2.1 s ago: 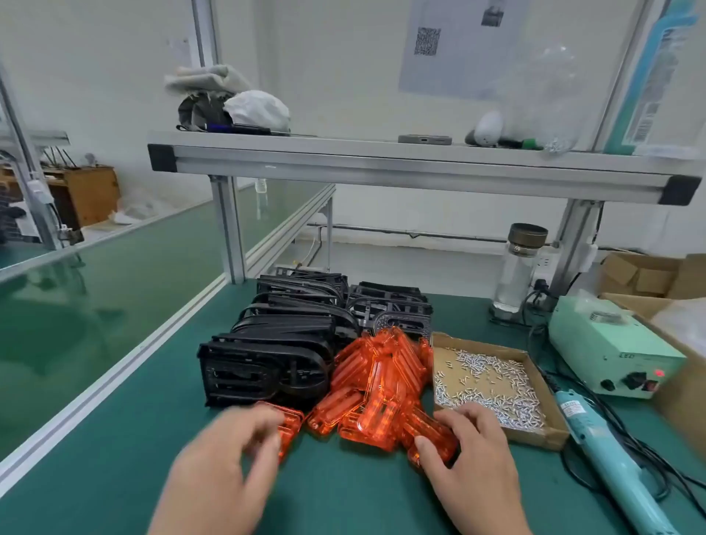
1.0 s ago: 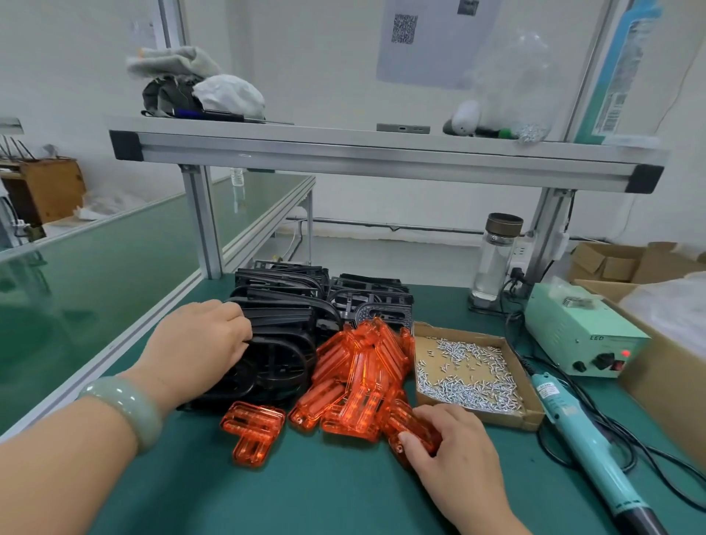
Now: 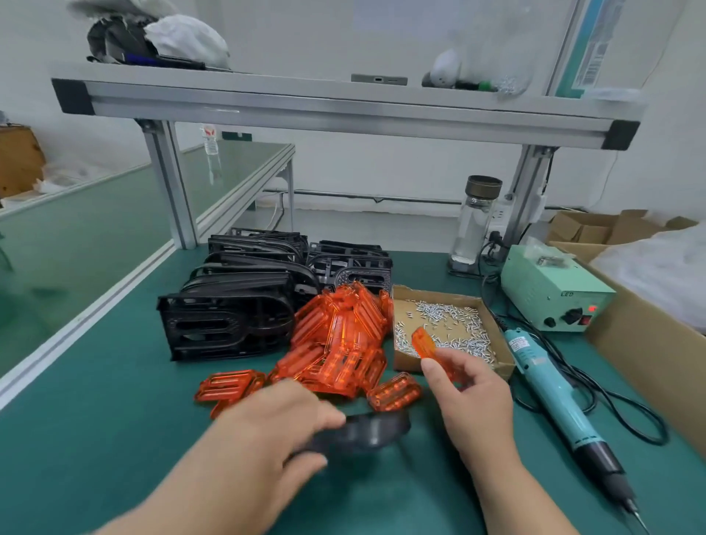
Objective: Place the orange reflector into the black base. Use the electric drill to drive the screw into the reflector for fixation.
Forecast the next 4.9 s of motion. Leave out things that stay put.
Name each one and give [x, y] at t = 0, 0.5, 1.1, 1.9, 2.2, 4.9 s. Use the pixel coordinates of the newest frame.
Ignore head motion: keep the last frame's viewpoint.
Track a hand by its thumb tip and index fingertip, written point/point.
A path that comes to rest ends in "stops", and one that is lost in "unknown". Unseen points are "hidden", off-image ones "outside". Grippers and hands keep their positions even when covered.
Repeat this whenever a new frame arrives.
black plastic base: [351, 434] [373, 439] [368, 445] [368, 445] [372, 452] [391, 428]
orange reflector: [430, 351] [422, 359] [386, 372] [334, 401] [342, 432] [376, 414]
teal electric screwdriver: [559, 403] [559, 403] [559, 403] [559, 403] [559, 403] [525, 321]
left hand: [324, 494]/[347, 444] [382, 521]/[397, 498] [365, 387]/[358, 358] [345, 375]/[346, 378] [365, 408]/[366, 407] [388, 485]/[386, 428]
right hand: [421, 362]/[430, 354] [409, 377]/[426, 351] [381, 396]/[407, 345] [409, 383]/[410, 385] [410, 398]/[402, 384] [513, 314]/[486, 299]

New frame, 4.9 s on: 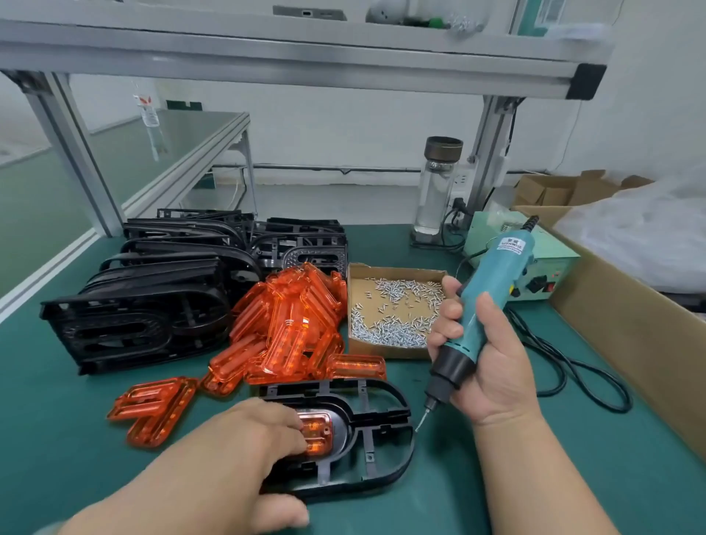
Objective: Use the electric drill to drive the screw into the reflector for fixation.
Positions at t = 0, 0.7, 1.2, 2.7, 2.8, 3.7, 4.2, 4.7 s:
orange reflector: [308, 435] [287, 443] stops
teal electric screwdriver: [483, 306] [479, 311] [477, 309] [460, 306] [463, 307] [451, 316] [454, 315] [459, 314]
left hand: [331, 511]/[335, 434] [372, 329]/[373, 331] [380, 309]/[383, 318] [303, 376]/[313, 357] [310, 385]/[317, 361] [316, 371]/[338, 378] [321, 368]/[337, 376] [322, 367]/[340, 377]
right hand: [473, 293]/[445, 277] [481, 290]/[442, 280] [475, 288]/[434, 281] [449, 281]/[438, 275] [453, 280]/[444, 277] [444, 283]/[432, 282] [443, 284]/[435, 282] [468, 289]/[435, 275]

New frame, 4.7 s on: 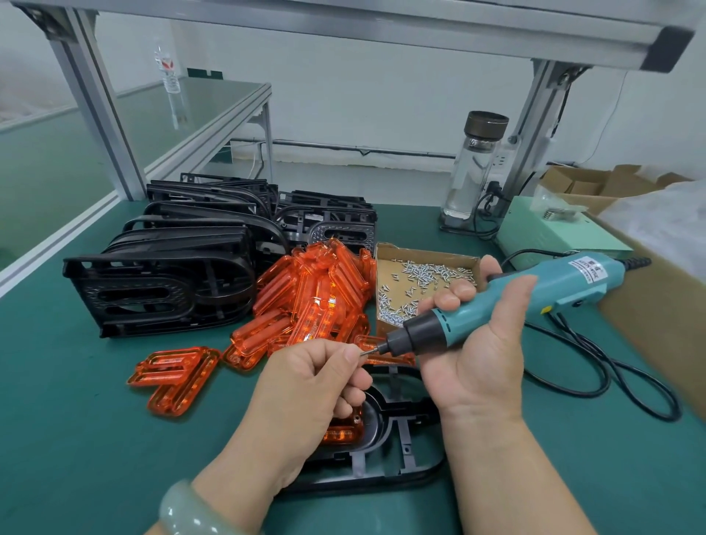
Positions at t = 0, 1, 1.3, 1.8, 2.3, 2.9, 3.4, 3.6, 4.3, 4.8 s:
orange reflector: [342, 430] [342, 430] [342, 430] [342, 430] [342, 430] [342, 430] [342, 430] [342, 430] [339, 423] [354, 421]
teal electric screwdriver: [513, 300] [522, 303] [522, 303] [522, 306] [520, 307] [521, 304] [516, 308] [518, 308] [539, 302] [537, 278]
small silver screw: [363, 354] [351, 342] [351, 346] [349, 345] [349, 345] [353, 343] [354, 341] [346, 341] [380, 376] [383, 376]
left hand: [353, 347]/[374, 358] [346, 341]/[358, 338] [346, 345]/[365, 346] [344, 347]/[361, 351] [343, 346]/[362, 345] [347, 342]/[362, 354] [353, 347]/[360, 335] [348, 353]/[349, 324] [345, 405]/[351, 394] [355, 401]/[372, 386]
right hand: [526, 273]/[484, 257] [517, 271]/[492, 245] [520, 272]/[494, 247] [520, 273]/[496, 249] [521, 274]/[497, 250] [526, 274]/[491, 242] [520, 276]/[494, 256] [525, 275]/[497, 255] [533, 267]/[505, 267] [510, 244]/[492, 244]

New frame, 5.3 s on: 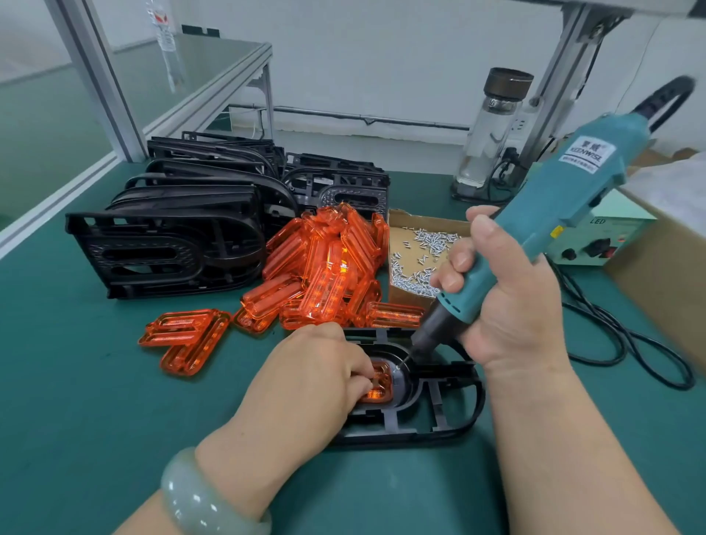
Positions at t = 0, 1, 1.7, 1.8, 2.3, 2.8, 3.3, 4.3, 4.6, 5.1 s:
orange reflector: [375, 384] [376, 384] [376, 384] [375, 384] [375, 385] [357, 385] stops
teal electric screwdriver: [535, 226] [506, 216] [500, 221] [503, 224] [547, 223] [588, 241] [590, 244] [594, 243] [589, 244] [584, 247]
stack of black plastic bases: [168, 246] [168, 246] [168, 246] [168, 246] [168, 246] [168, 246] [154, 237] [179, 248] stops
left hand: [379, 364]/[386, 356] [378, 364]/[385, 357] [381, 364]/[387, 357] [381, 364]/[387, 357] [382, 369]/[386, 359] [379, 336]/[384, 335] [269, 206]/[232, 170] [431, 274]/[431, 273] [426, 271]/[424, 273] [442, 243]/[423, 255]
right hand: [474, 221]/[473, 217] [429, 237]/[430, 221] [431, 241]/[420, 219] [437, 243]/[424, 219] [493, 227]/[458, 209] [547, 230]/[530, 211] [550, 230]/[532, 210] [572, 222]/[545, 207] [563, 227]/[543, 210] [558, 223]/[537, 209]

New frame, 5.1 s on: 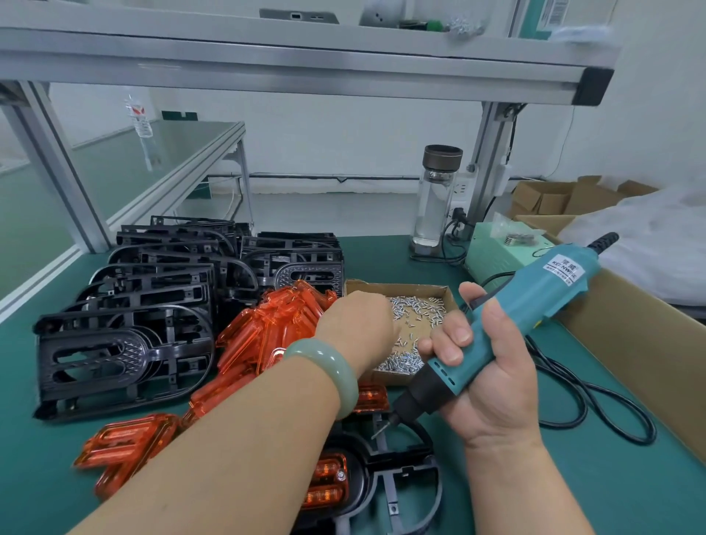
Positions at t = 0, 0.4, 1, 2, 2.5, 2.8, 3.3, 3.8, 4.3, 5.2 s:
black plastic base: [354, 479] [354, 479] [354, 479] [354, 479] [354, 479] [354, 479] [354, 479] [354, 479] [354, 479] [377, 485]
teal electric screwdriver: [506, 322] [498, 326] [474, 334] [466, 348] [469, 350] [471, 350] [471, 349] [471, 353] [466, 353] [496, 345]
small silver screw: hidden hidden [270, 371] [313, 402] [317, 404] [319, 405] [321, 404] [320, 406] [318, 413] [341, 416]
left hand: [393, 314]/[375, 329] [359, 317]/[384, 300] [261, 392]/[268, 366] [304, 404]/[317, 406] [310, 410]/[322, 409] [313, 410]/[325, 402] [314, 397]/[323, 427] [314, 412]/[320, 415] [305, 419]/[312, 414] outside/[325, 421]
right hand: [481, 300]/[461, 288] [473, 302]/[454, 291] [464, 304]/[445, 292] [462, 305]/[447, 307] [463, 305]/[449, 312] [463, 305]/[449, 309] [460, 314]/[444, 306] [466, 312]/[449, 312] [460, 313]/[443, 312] [478, 305]/[465, 305]

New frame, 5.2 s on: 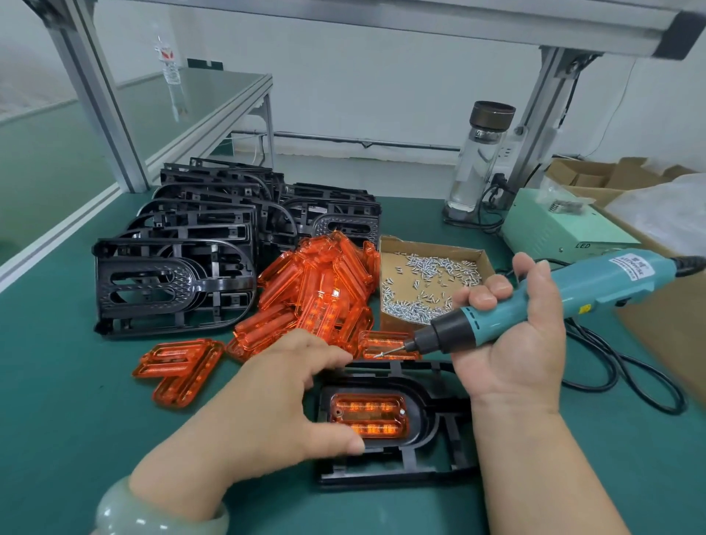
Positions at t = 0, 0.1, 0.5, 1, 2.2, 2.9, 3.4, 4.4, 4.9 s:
black plastic base: [403, 425] [402, 426] [399, 431] [394, 427] [392, 429] [395, 429] [393, 428] [413, 427] [414, 438]
orange reflector: [370, 416] [370, 416] [370, 416] [370, 416] [370, 416] [370, 416] [370, 416] [385, 420] [376, 446]
teal electric screwdriver: [546, 299] [544, 296] [501, 285] [475, 269] [440, 250] [418, 239] [434, 239] [547, 288] [559, 286]
small silver screw: [403, 413] [403, 413] [403, 413] hidden hidden hidden hidden [411, 414] [409, 436]
small silver screw: [379, 355] [377, 363] [354, 393] [342, 410] hidden hidden hidden hidden hidden
left hand: [368, 454]/[365, 358] [372, 471]/[368, 341] [382, 463]/[369, 342] [384, 455]/[368, 338] [385, 451]/[372, 395] [383, 450]/[370, 387] [385, 451]/[366, 395] [404, 460]/[382, 334] [388, 383]/[389, 355]
right hand: [532, 258]/[517, 258] [526, 259]/[509, 254] [465, 258]/[457, 253] [423, 258]/[417, 251] [376, 276]/[360, 245] [334, 306]/[343, 286] [351, 286]/[349, 249] [563, 261]/[519, 242] [574, 253]/[541, 242]

